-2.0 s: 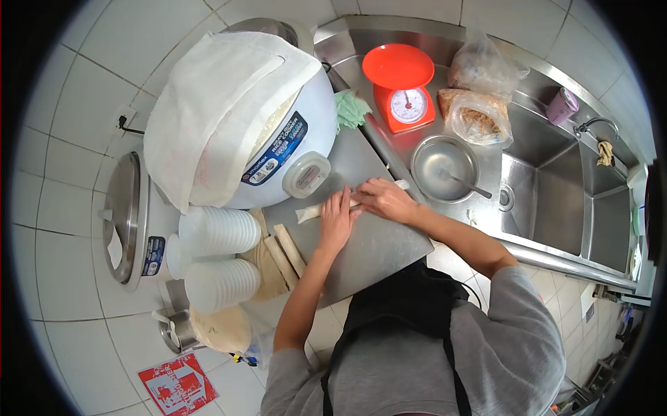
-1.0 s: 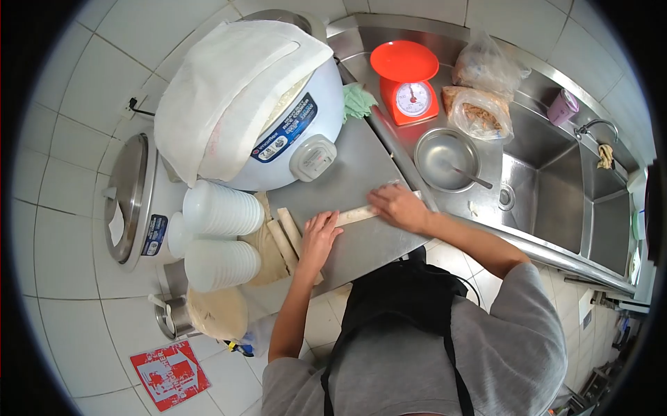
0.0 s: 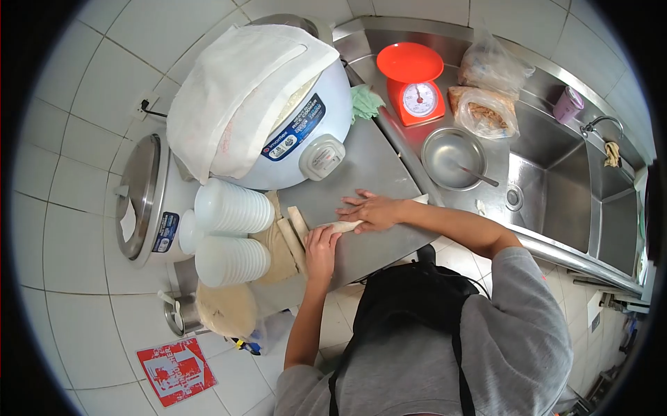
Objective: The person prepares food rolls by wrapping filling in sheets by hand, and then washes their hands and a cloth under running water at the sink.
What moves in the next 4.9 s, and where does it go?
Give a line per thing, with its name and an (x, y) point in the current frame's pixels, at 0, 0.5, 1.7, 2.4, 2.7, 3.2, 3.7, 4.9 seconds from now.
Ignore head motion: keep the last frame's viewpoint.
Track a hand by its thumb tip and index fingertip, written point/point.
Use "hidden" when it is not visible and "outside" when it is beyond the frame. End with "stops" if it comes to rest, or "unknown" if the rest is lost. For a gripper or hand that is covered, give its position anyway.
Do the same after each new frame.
pale wrapped food roll: (363, 220) (368, 218) (367, 218) (374, 217) (372, 221) (373, 242) (355, 237) (363, 246)
left hand: (339, 235)/(333, 226) (337, 236)/(330, 227) (340, 234)/(332, 227) (406, 215)/(396, 199) (388, 235)/(368, 209) (388, 263)/(374, 229) (386, 255)/(364, 227) (384, 259)/(375, 232)
right hand: (358, 234)/(340, 219) (408, 204)/(405, 182) (397, 227)/(386, 207) (467, 190)/(472, 182) (429, 222)/(428, 215) (387, 246)/(385, 233) (378, 240)/(376, 231) (380, 244)/(374, 241)

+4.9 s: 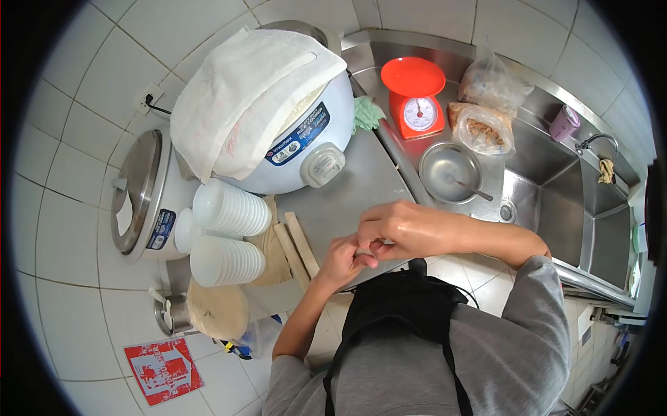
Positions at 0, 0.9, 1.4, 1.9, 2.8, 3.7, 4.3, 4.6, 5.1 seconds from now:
pale wrapped food roll: (362, 253) (342, 229) (362, 227) (380, 226) (369, 244) (366, 244) (367, 257) (365, 258) (372, 265)
left hand: (381, 266)/(373, 240) (335, 231)/(340, 215) (392, 231)/(384, 208) (399, 238)/(388, 227) (395, 269)/(368, 238) (383, 264)/(368, 238) (374, 260)/(380, 255) (371, 262)/(379, 261) (381, 271)/(379, 267)
right hand: (379, 251)/(373, 247) (361, 252)/(361, 230) (392, 222)/(388, 213) (398, 224)/(390, 215) (381, 242)/(376, 236) (371, 239)/(370, 235) (378, 254)/(367, 253) (384, 257)/(373, 256) (379, 265)/(371, 263)

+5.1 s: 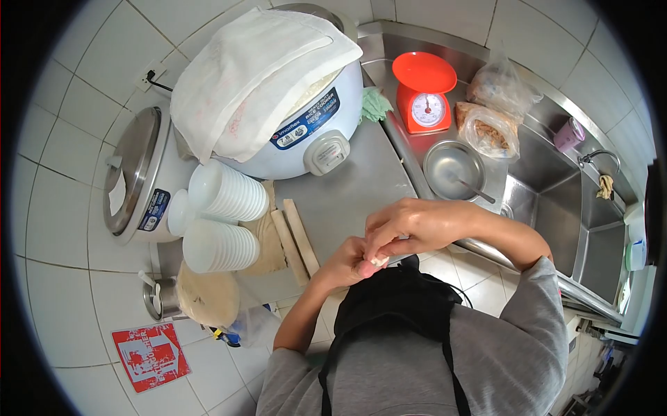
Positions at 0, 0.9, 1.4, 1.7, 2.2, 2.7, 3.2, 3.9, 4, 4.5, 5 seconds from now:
pale wrapped food roll: (377, 260) (374, 255) (374, 259) (369, 254) (374, 257) (350, 253) (354, 225) (377, 235) (371, 236) (370, 241) (374, 242)
left hand: (386, 267)/(381, 262) (383, 269)/(380, 259) (378, 268)/(394, 244) (376, 260)/(383, 258) (370, 262)/(376, 265) (348, 236)/(361, 239) (318, 204)/(319, 202) (351, 248)/(350, 235) (352, 250)/(351, 238) (351, 252)/(352, 240) (351, 261)/(352, 246)
right hand: (385, 260)/(377, 258) (383, 251)/(369, 252) (386, 262)/(377, 254) (377, 259)/(370, 250) (377, 256)/(369, 256) (359, 239)/(355, 227) (377, 243)/(371, 227) (395, 243)/(390, 224) (389, 241)/(381, 222) (391, 249)/(372, 234) (417, 249)/(400, 235)

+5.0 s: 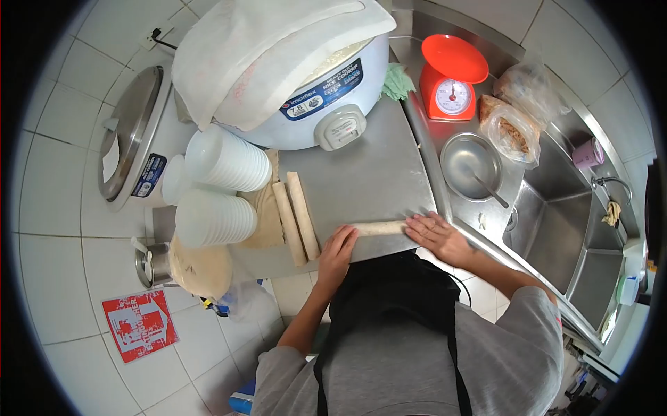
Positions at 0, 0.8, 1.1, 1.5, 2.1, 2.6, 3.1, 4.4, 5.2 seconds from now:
pale wrapped food roll: (379, 228) (364, 187) (368, 207) (327, 225) (318, 215) stops
small tan cloth: (612, 213) (612, 213) (612, 213) (612, 213) (612, 213) (612, 213) (612, 213) (606, 207) (588, 230)
left hand: (352, 246)/(356, 231) (342, 181)/(330, 170) (332, 174)/(323, 166) (305, 177)/(297, 164) (272, 267)/(269, 265) (387, 265)/(388, 265) (568, 291)/(567, 286) (605, 199)/(604, 203) (592, 215)/(589, 219)
right hand: (423, 243)/(408, 226) (384, 203)/(369, 180) (362, 220)/(354, 197) (315, 213)/(319, 190) (376, 200)/(377, 198) (486, 266)/(486, 268) (559, 328)/(556, 330) (606, 207)/(605, 204) (603, 193)/(603, 191)

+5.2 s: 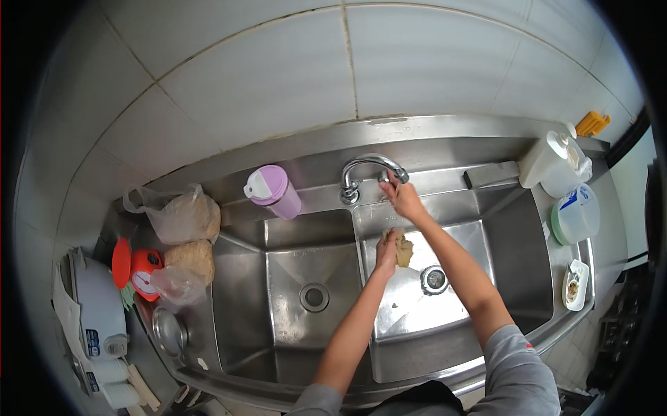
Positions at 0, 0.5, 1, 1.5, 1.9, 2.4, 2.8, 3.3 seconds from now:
small tan cloth: (403, 251) (415, 243) (417, 241) (418, 242) (418, 245) (418, 249) (419, 252) (418, 201)
chrome faucet handle: (384, 179) (367, 179) (363, 179) (361, 181) (368, 183) stops
left hand: (394, 228)/(400, 232) (408, 220)/(413, 221) (412, 218)/(416, 223) (408, 215)/(411, 211) (410, 195)/(426, 205) (413, 203)/(421, 203) (424, 206)/(426, 209) (410, 193)/(414, 192)
right hand: (379, 189)/(385, 180) (372, 172)/(373, 185) (361, 170)/(365, 182) (362, 177)/(365, 180) (420, 212)/(415, 206) (415, 214)/(412, 207) (419, 231)/(412, 240) (410, 196)/(417, 183)

